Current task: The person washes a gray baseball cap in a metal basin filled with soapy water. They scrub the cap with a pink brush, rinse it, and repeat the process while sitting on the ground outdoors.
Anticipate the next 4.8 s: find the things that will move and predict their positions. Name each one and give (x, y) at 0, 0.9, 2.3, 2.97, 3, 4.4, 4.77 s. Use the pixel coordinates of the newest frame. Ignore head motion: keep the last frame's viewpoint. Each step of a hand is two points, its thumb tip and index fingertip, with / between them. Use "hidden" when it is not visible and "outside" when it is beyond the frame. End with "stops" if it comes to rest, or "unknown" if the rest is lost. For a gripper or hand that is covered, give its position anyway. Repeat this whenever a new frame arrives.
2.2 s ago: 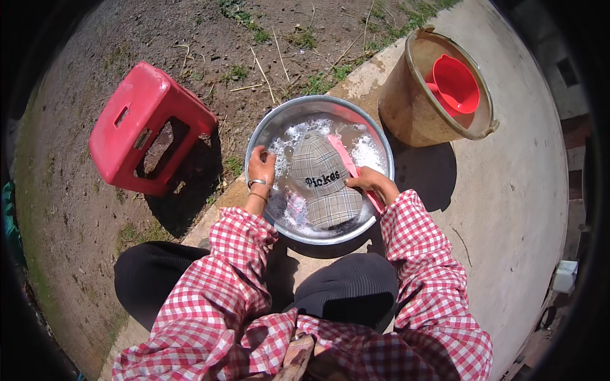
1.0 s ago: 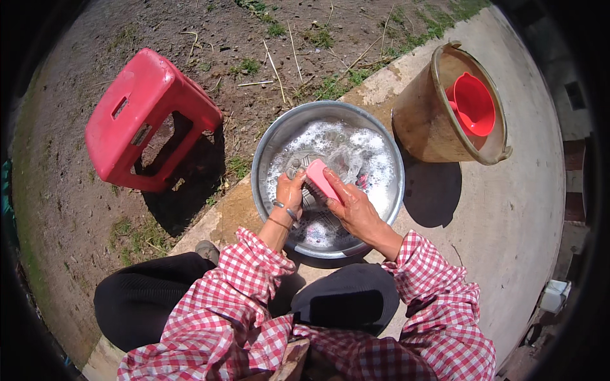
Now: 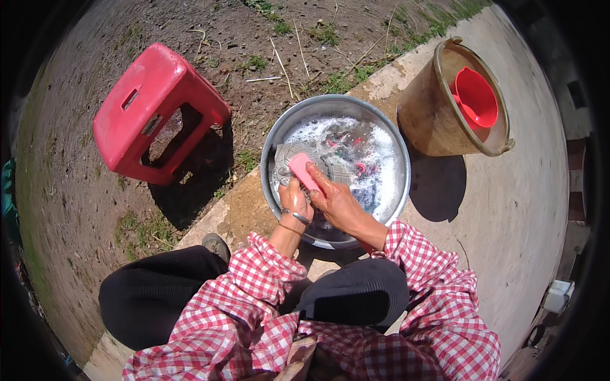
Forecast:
gray plaid baseball cap: (307, 170) (294, 144) (353, 214) (357, 194) (356, 195) (346, 199) (352, 195)
pink scrub brush: (313, 179) (351, 182) (368, 170) (368, 170) (368, 170) (363, 220) (380, 221)
left hand: (297, 172)/(295, 167) (285, 148)/(283, 141) (335, 212)/(331, 190) (321, 187)/(320, 181) (316, 183)/(313, 175) (335, 176)/(340, 175) (359, 203)/(364, 193)
right hand: (310, 183)/(306, 156) (337, 185)/(346, 157) (362, 193)/(355, 184) (370, 158)/(371, 152) (367, 161)/(371, 157) (370, 239)/(372, 214) (384, 241)/(395, 217)

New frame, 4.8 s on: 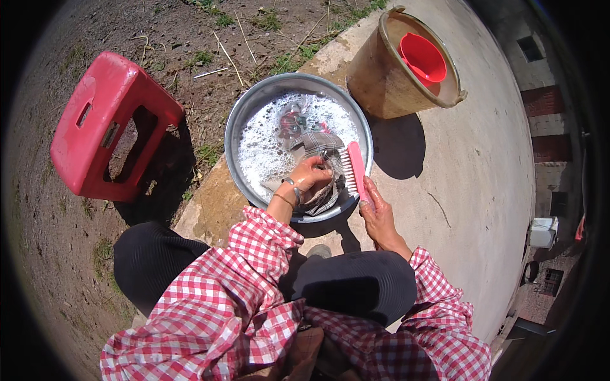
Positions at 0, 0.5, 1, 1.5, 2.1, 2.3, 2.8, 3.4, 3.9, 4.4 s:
gray plaid baseball cap: (319, 167) (321, 172) (323, 178) (323, 173) (315, 174) (317, 173) (320, 160) (290, 172) (287, 161) (314, 161)
pink scrub brush: (359, 177) (317, 162) (334, 138) (329, 130) (286, 164) (281, 176) (286, 137) (295, 140) (303, 132) (272, 140)
left hand: (328, 172)/(330, 163) (293, 152)/(315, 151) (323, 161)/(328, 157) (311, 145)/(309, 142) (281, 147)/(294, 150) (286, 153)/(298, 159) (283, 150)/(290, 155) (275, 151)/(278, 147) (266, 164)/(273, 158) (267, 170)/(277, 159)
right hand: (362, 203)/(366, 178) (325, 177)/(326, 153) (340, 146)/(339, 130) (336, 140)/(338, 125) (286, 181)/(294, 165) (283, 198)/(292, 179) (293, 157)/(302, 146) (299, 156)/(309, 133) (315, 152)/(316, 133) (283, 160)/(286, 143)

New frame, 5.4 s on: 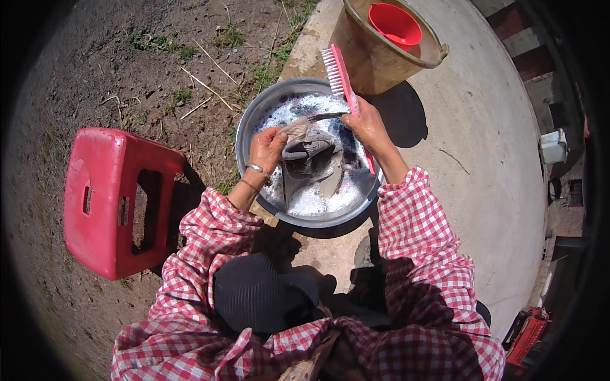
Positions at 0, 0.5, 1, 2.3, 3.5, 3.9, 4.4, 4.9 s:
gray plaid baseball cap: (311, 154) (308, 153) (306, 149) (284, 160) (297, 164) (298, 164) (294, 157) (302, 152)
pink scrub brush: (347, 95) (334, 128) (285, 155) (334, 126) stops
left hand: (285, 133)/(287, 139) (276, 148)/(273, 141) (273, 159)/(274, 155) (249, 126)/(251, 143) (272, 156)/(270, 155) (283, 148)/(284, 143) (265, 137)/(266, 139) (261, 139)/(268, 146)
right hand: (344, 119)/(341, 101) (340, 152)/(340, 131) (301, 171)/(296, 156) (288, 118)/(282, 110) (291, 135)/(288, 130) (281, 122)/(284, 119) (298, 124)/(289, 122) (270, 126)/(267, 125)

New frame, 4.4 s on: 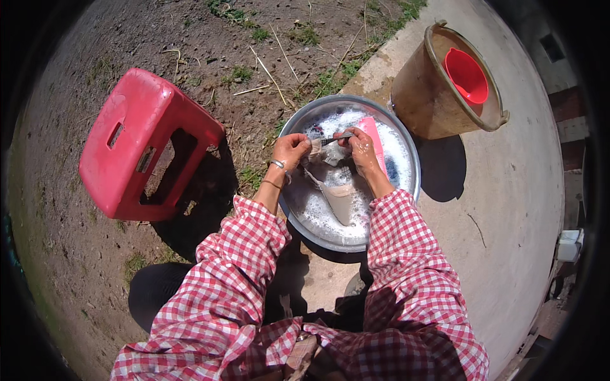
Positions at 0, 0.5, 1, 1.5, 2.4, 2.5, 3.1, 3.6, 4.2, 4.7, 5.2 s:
gray plaid baseball cap: (330, 171) (339, 169) (350, 172) (330, 193) (323, 178) (326, 187) (335, 189) (347, 172) (328, 185) (325, 186) (332, 184)
left hand: (309, 142)/(310, 144) (305, 142)/(309, 152) (305, 134)/(317, 139) (310, 168)/(308, 166) (303, 139)/(304, 152) (311, 151)/(303, 157) (318, 155)/(314, 166) (303, 147)/(311, 149) (301, 173)/(301, 162) (302, 152)/(302, 150) (329, 153)/(331, 150)
right hand: (344, 141)/(337, 136) (319, 133)/(315, 132) (303, 142)/(301, 140) (316, 154)/(320, 145) (333, 136)/(336, 140) (327, 148)/(330, 145) (335, 127)/(336, 130) (311, 140)/(314, 135) (318, 163)/(321, 153) (342, 172)/(341, 160) (330, 132)/(336, 134)

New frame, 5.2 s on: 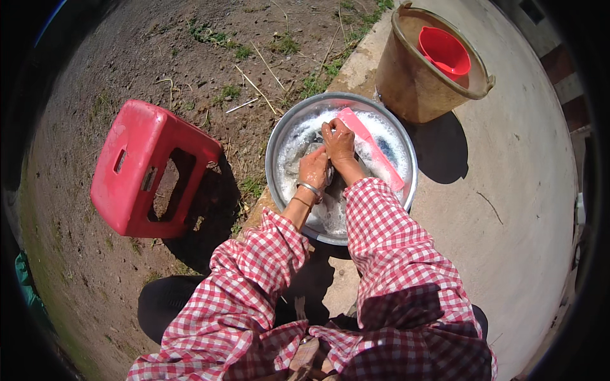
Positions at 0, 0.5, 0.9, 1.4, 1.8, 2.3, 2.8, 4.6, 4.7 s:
gray plaid baseball cap: (329, 181) (334, 184) (339, 158) (317, 163) (296, 172) (322, 173) (315, 157) (323, 179) (322, 181)
pink scrub brush: (370, 147) (370, 147) (370, 147) (370, 147) (354, 135) (322, 143) (361, 126) (338, 138) (342, 130)
left hand: (322, 152)/(324, 149) (325, 179)/(317, 153) (300, 156)/(294, 146) (269, 144)/(299, 137) (285, 162)/(294, 159) (307, 145)/(317, 144) (277, 138)/(296, 127) (309, 178)/(325, 167) (307, 180)/(323, 169)
right hand: (317, 131)/(323, 132) (336, 161)/(332, 147) (355, 124)/(343, 115) (371, 147)/(366, 145) (358, 157)/(363, 143) (338, 158)/(342, 136) (365, 148)/(371, 140) (344, 161)/(338, 131) (347, 156)/(341, 128)

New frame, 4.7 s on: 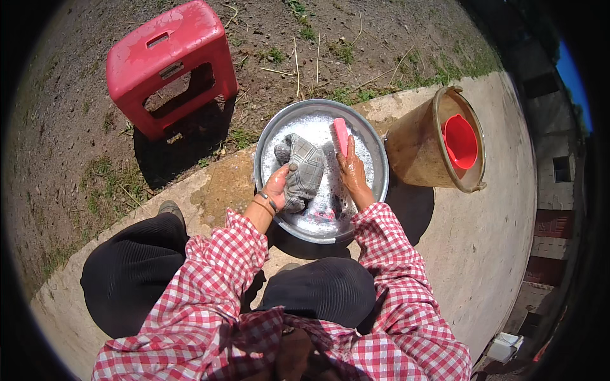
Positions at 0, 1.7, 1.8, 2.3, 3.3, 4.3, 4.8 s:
gray plaid baseball cap: (301, 170) (342, 167) (334, 171) (320, 177) (326, 165) (319, 160) (303, 177)
pink scrub brush: (342, 143) (357, 132) (351, 153) (344, 160) (355, 170) (357, 165) (353, 160)
left hand: (290, 161)/(308, 161) (332, 153)/(343, 156) (328, 160)/(334, 161) (304, 126)/(314, 128) (319, 91)/(328, 120) (292, 177)/(292, 166) (286, 162)/(283, 148)
right hand: (332, 165)/(342, 141) (349, 145)/(352, 127) (339, 167)/(347, 148) (333, 196)/(340, 167) (347, 173)/(351, 160) (340, 173)/(334, 174) (300, 163)/(303, 144)

